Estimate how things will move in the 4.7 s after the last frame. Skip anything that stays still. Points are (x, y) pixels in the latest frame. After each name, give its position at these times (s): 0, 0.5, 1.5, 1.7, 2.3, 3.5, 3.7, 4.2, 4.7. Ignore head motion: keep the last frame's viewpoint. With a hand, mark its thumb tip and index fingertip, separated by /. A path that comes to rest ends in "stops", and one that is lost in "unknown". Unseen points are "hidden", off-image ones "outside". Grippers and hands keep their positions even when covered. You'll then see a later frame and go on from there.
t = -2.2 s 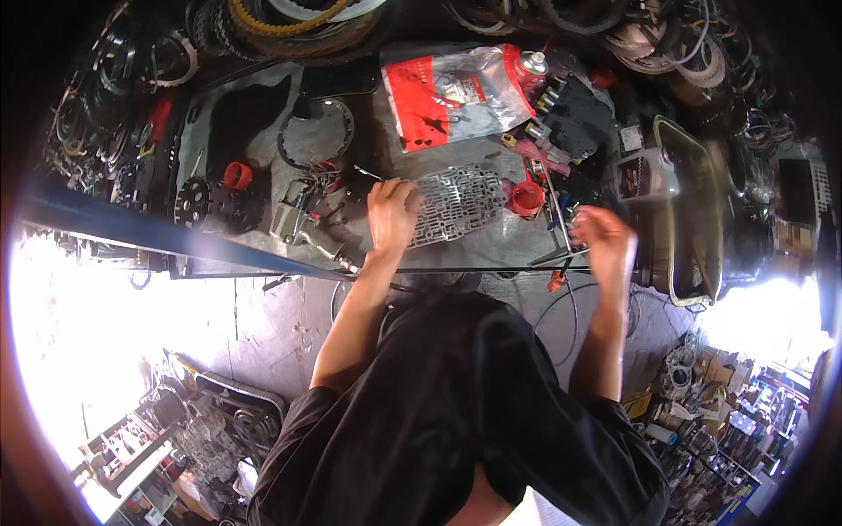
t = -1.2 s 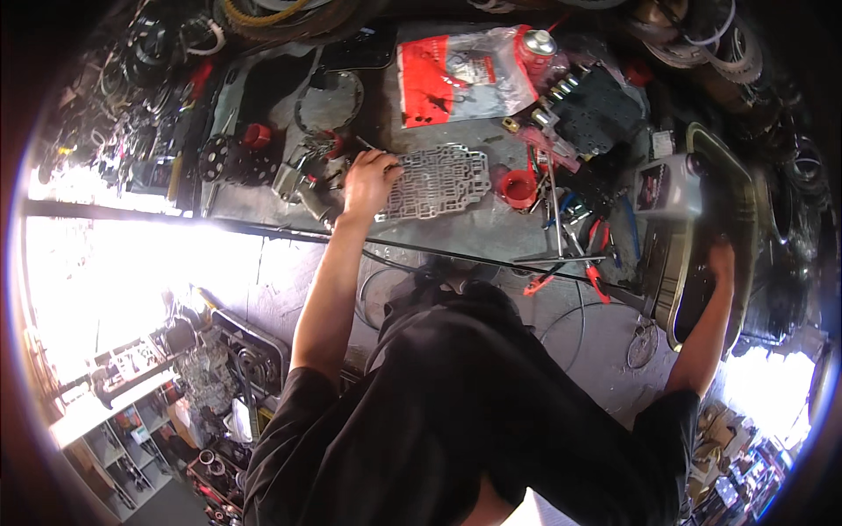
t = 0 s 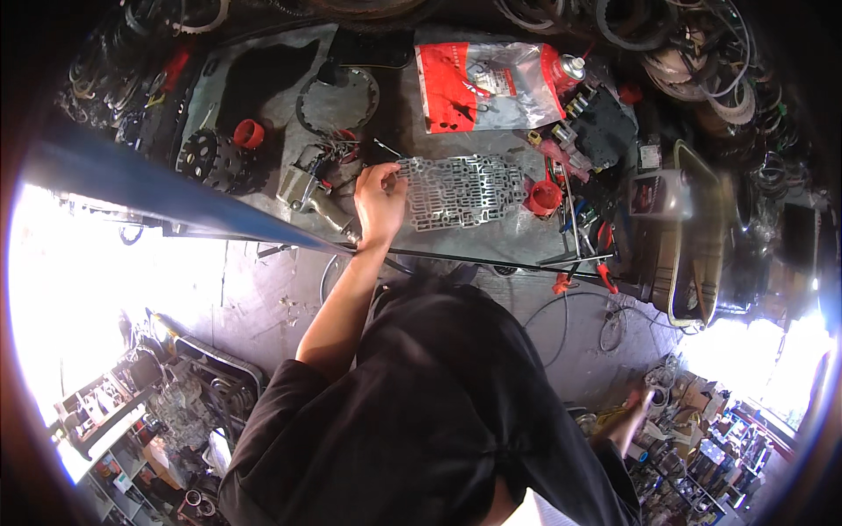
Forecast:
left hand: (402, 180)/(395, 169) (422, 198)/(399, 180) (437, 205)/(414, 183) (438, 204)/(414, 181) (437, 206)/(413, 184) (448, 184)/(427, 183) stops
right hand: (644, 381)/(654, 384) (510, 187)/(510, 174) (461, 173)/(457, 162) (455, 174)/(451, 163) (454, 176)/(449, 167) (468, 165)/(468, 158) (473, 164)/(472, 157) stops

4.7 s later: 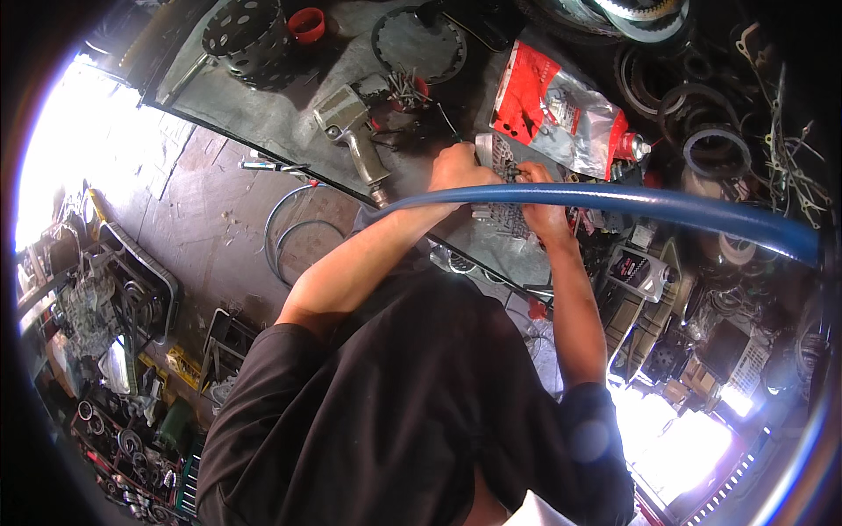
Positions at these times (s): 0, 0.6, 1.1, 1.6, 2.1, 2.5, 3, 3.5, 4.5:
silver channeled transmission valve body: (505, 184) (506, 184) (507, 185) (505, 187) (507, 192) (505, 198) (507, 197) (508, 179) (481, 184)
left hand: (499, 184)/(476, 169) (497, 178)/(477, 169) (497, 186)/(475, 168) (495, 188)/(475, 168) (497, 186)/(480, 168) (491, 187)/(475, 163) (494, 184)/(476, 156) (473, 168)/(473, 155) (439, 172)/(432, 156)
right hand: (522, 179)/(520, 169) (521, 179)/(522, 170) (522, 181)/(524, 177) (517, 182)/(526, 184) (519, 182)/(527, 187) (524, 178)/(524, 189) (551, 190)/(555, 199) (562, 171)/(549, 171) (563, 224)/(570, 239)

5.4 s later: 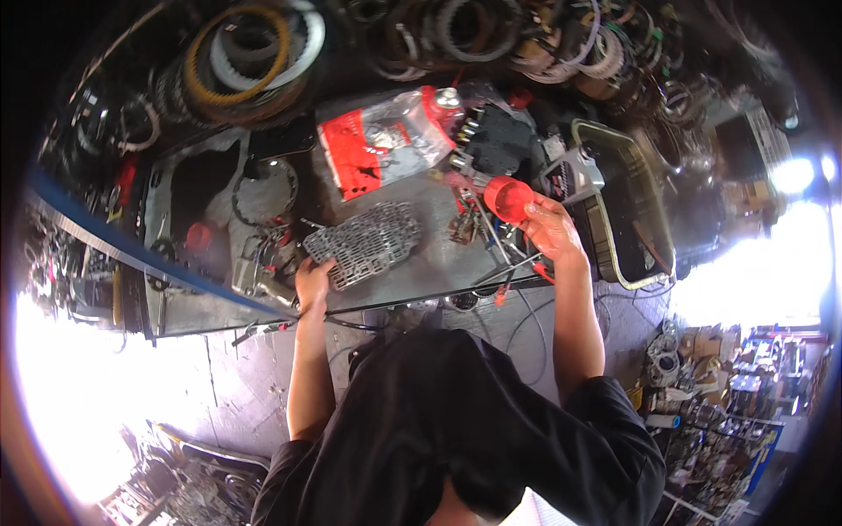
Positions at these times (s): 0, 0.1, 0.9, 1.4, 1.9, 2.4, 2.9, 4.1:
silver channeled transmission valve body: (363, 243) (359, 244) (327, 253) (311, 271) (311, 272) (335, 261) (361, 246) (373, 242)
red plastic cap used as a cup: (508, 200) (522, 204) (675, 160) (663, 156) (660, 160) (687, 149) (664, 166) (376, 245)
left hand: (331, 260)/(328, 254) (326, 259)/(323, 256) (303, 290)/(287, 278) (298, 309)/(286, 292) (302, 311)/(289, 294) (311, 294)/(297, 284) (323, 278)/(314, 270) (348, 273)/(341, 265)
right hand: (525, 204)/(513, 192) (540, 209)/(527, 196) (673, 160)/(673, 170) (663, 157)/(668, 157) (661, 155)/(664, 163) (690, 151)/(685, 141) (680, 173)/(669, 175) (384, 245)/(395, 233)

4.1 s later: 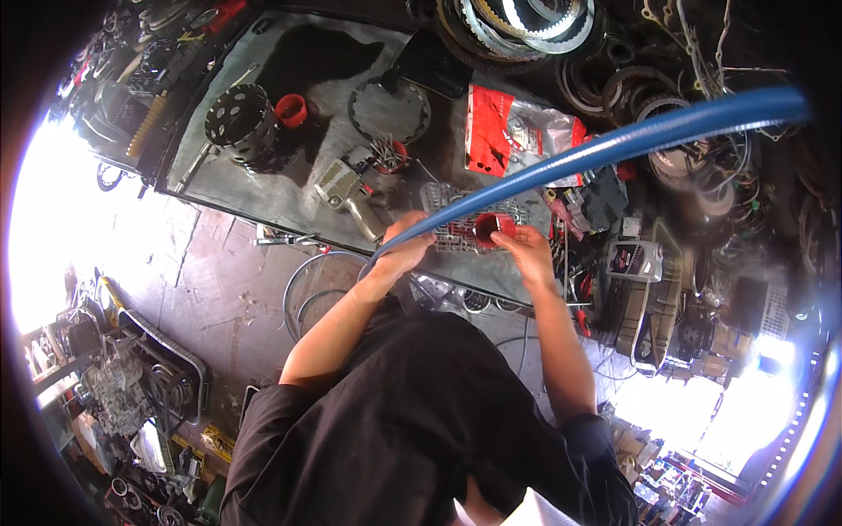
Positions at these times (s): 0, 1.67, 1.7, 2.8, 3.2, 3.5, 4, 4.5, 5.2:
red plastic cap used as a cup: (493, 230) (518, 217) (519, 215) (504, 218) (497, 191) (483, 221) (459, 188) (457, 208) (481, 215)
left hand: (431, 234)/(426, 223) (434, 235)/(426, 228) (434, 236)/(426, 228) (437, 237)/(430, 220) (436, 235)/(430, 219) (437, 234)/(431, 218) (433, 232)/(430, 222) (429, 230)/(426, 220) (400, 211)/(400, 199)
right hand: (495, 233)/(504, 227) (517, 221)/(533, 216) (517, 220)/(533, 216) (503, 227)/(522, 216) (490, 203)/(514, 192) (480, 233)/(504, 216) (455, 203)/(477, 183) (455, 223)/(479, 199) (479, 234)/(507, 210)

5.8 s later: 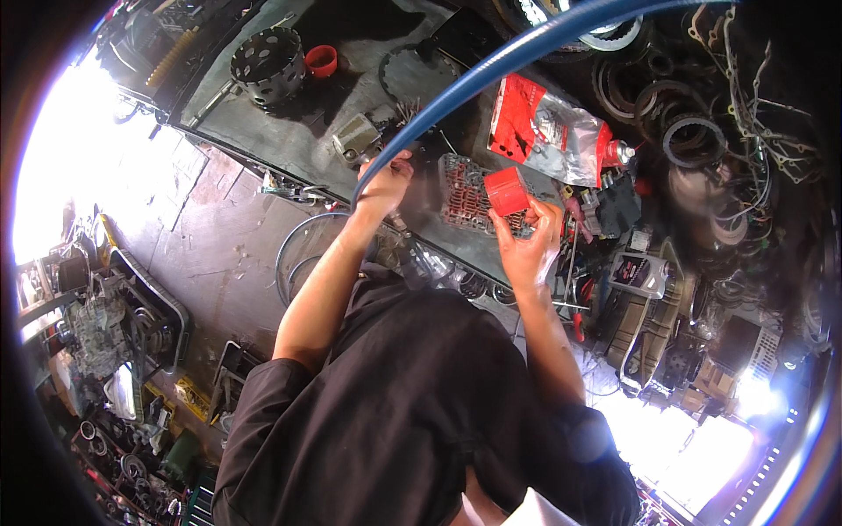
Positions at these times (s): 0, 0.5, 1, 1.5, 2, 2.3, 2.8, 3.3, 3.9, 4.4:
red plastic cap used as a cup: (507, 192) (560, 192) (553, 190) (545, 189) stops
left hand: (402, 169)/(404, 157) (413, 153)/(419, 146) (420, 160)/(418, 159) (426, 157)/(427, 154) (407, 145)/(408, 145) (402, 140)/(401, 136) (408, 147)/(408, 141) (403, 121)/(414, 127) (675, 272)/(673, 275) (631, 293)/(628, 289)
right hand: (494, 211)/(530, 197) (564, 195)/(564, 199) (528, 162)/(534, 159) (455, 142)/(459, 136) (434, 160)/(441, 150) (431, 162)/(437, 153) (433, 151)/(439, 148) (546, 127)/(544, 121) (687, 330)/(685, 325) (644, 309)/(641, 307)

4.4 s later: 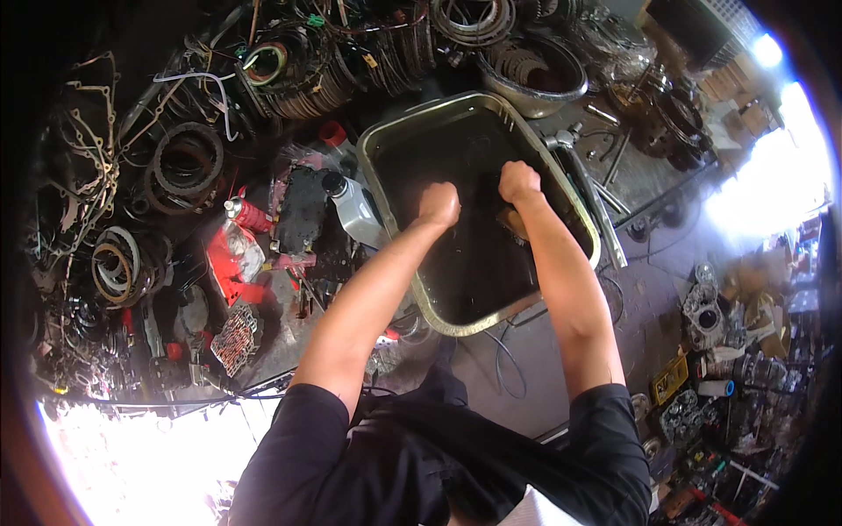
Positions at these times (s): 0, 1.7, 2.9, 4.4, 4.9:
left hand: (451, 200)/(448, 199) (266, 471)/(267, 469) (225, 378)/(228, 373) (210, 364)/(214, 363) (210, 366)/(213, 361)
right hand: (507, 177)/(507, 177) (390, 228)/(389, 220) (242, 345)/(240, 345) (222, 353)/(218, 349) (233, 359)/(227, 355)

